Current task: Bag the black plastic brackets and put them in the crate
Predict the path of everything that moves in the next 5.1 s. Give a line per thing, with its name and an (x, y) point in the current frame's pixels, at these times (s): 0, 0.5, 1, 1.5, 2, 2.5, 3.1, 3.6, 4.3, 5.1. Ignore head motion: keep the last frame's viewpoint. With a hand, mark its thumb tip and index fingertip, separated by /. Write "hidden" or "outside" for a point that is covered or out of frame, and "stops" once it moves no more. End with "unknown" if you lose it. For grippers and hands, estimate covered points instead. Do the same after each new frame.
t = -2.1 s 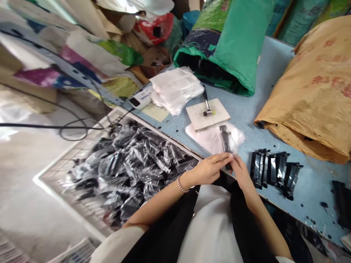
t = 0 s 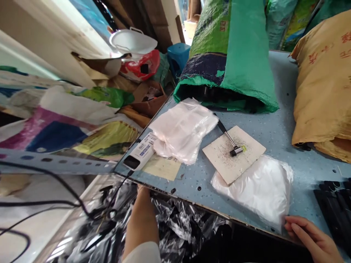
black plastic brackets: (328, 210) (328, 210) (319, 200) (300, 203) (306, 219) (298, 213) (206, 247) hidden hidden hidden
black plastic brackets: (344, 204) (344, 204) (344, 204) (344, 204) (344, 204) (344, 204) (344, 204) (344, 204) (328, 197) (294, 205)
clear plastic bag: (261, 188) (261, 188) (261, 188) (263, 181) (270, 186) (292, 206) (203, 245) hidden hidden hidden
clear plastic bag: hidden hidden hidden hidden hidden hidden (269, 193) (269, 193) (273, 193) (271, 180)
right hand: (292, 224)/(284, 220) (291, 224)/(286, 218) (331, 225)/(326, 202) (330, 213)/(318, 199) (329, 237)/(318, 250) (318, 229)/(298, 237) outside outside/(268, 254) (335, 221)/(335, 200) (318, 220)/(299, 223)

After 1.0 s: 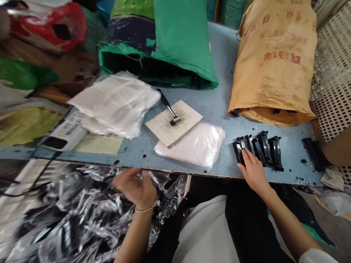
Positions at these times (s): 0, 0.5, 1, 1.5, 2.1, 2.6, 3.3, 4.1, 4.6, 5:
black plastic brackets: (241, 150) (230, 154) (224, 160) (216, 156) (144, 192) hidden hidden hidden hidden hidden
black plastic brackets: (258, 150) (258, 150) (258, 150) (258, 150) (258, 150) (258, 150) (249, 147) (223, 155) (203, 151) (64, 213)
clear plastic bag: (195, 145) (203, 144) (205, 146) (211, 154) (136, 195) hidden hidden hidden hidden hidden
clear plastic bag: hidden hidden hidden hidden (196, 147) (196, 147) (199, 146) (204, 140) (201, 149) (58, 215)
left hand: (160, 167)/(159, 161) (205, 147)/(204, 149) (192, 149)/(199, 145) (210, 180)/(223, 170) (155, 212)/(156, 201) unknown
right hand: (243, 162)/(243, 149) (242, 154)/(238, 148) (230, 164)/(226, 175) (223, 161)/(215, 171) (188, 210)/(181, 193) (203, 195)/(200, 188) (246, 159)/(249, 147) (230, 159)/(219, 163) (212, 188)/(208, 165) (220, 165)/(219, 160)

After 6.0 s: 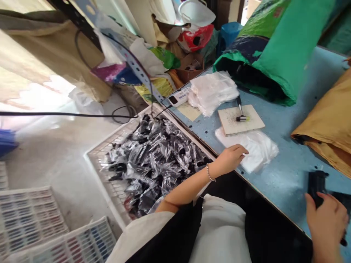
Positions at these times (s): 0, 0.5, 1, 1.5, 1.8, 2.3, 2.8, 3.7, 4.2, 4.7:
black plastic brackets: (316, 187) (304, 192) (294, 182) (289, 153) (305, 162) (281, 180) (264, 164) (148, 160) (144, 161) hidden
black plastic brackets: (341, 205) (341, 205) (341, 205) (341, 205) (341, 205) (341, 205) (341, 205) (341, 205) (335, 204) (330, 203)
clear plastic bag: (253, 150) (249, 150) (246, 147) (247, 148) (252, 149) (268, 154) (264, 161) (148, 160) (144, 161) hidden
left hand: (242, 156)/(248, 157) (249, 152)/(250, 155) (266, 167)/(264, 161) (266, 160)/(261, 161) (252, 156)/(260, 158) (258, 179)/(280, 167) (262, 196)/(281, 192) (163, 171)/(160, 169) (161, 165)/(158, 162) unknown
right hand: (305, 193)/(314, 185) (329, 200)/(322, 184) (302, 197)/(304, 190) (283, 164)/(276, 160) (301, 177)/(292, 174) (286, 186)/(276, 190) (266, 188)/(266, 181) (260, 183)/(260, 180) (264, 187)/(265, 184) (320, 207)/(333, 198)

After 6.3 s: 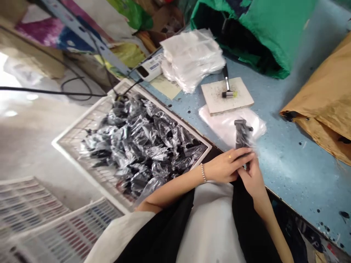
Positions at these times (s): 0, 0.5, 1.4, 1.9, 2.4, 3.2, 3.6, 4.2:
black plastic brackets: (243, 141) (108, 173) hidden hidden hidden hidden hidden hidden
clear plastic bag: (244, 137) (108, 173) hidden hidden hidden hidden hidden hidden
left hand: (241, 169)/(255, 158) (145, 166)/(144, 167) (175, 153)/(170, 147) (167, 146)/(159, 143) (156, 117)/(151, 114) unknown
right hand: (238, 162)/(241, 148) (242, 153)/(242, 149) (240, 155)/(241, 152) (240, 156)/(241, 152) (234, 158)/(234, 154) (190, 133)/(186, 118) stops

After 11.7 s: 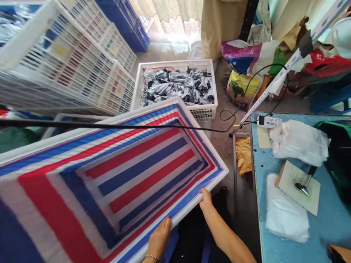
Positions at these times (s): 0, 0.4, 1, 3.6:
white crate with striped lining: (121, 179) (183, 156) (190, 157) (251, 207)
left hand: (163, 227)/(171, 220) (181, 191)/(184, 189) (183, 185)/(188, 182) (276, 256)/(274, 245)
right hand: (202, 180)/(201, 181) (211, 178)/(210, 181) (220, 190)/(216, 189) outside

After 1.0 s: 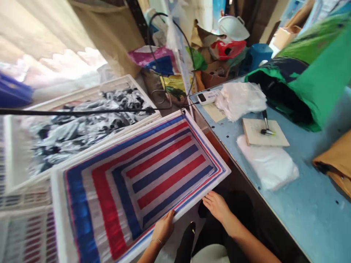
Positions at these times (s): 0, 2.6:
white crate with striped lining: (145, 183) (237, 179)
left hand: (170, 226)/(177, 215) (293, 207)/(285, 199)
right hand: (208, 191)/(204, 194) outside

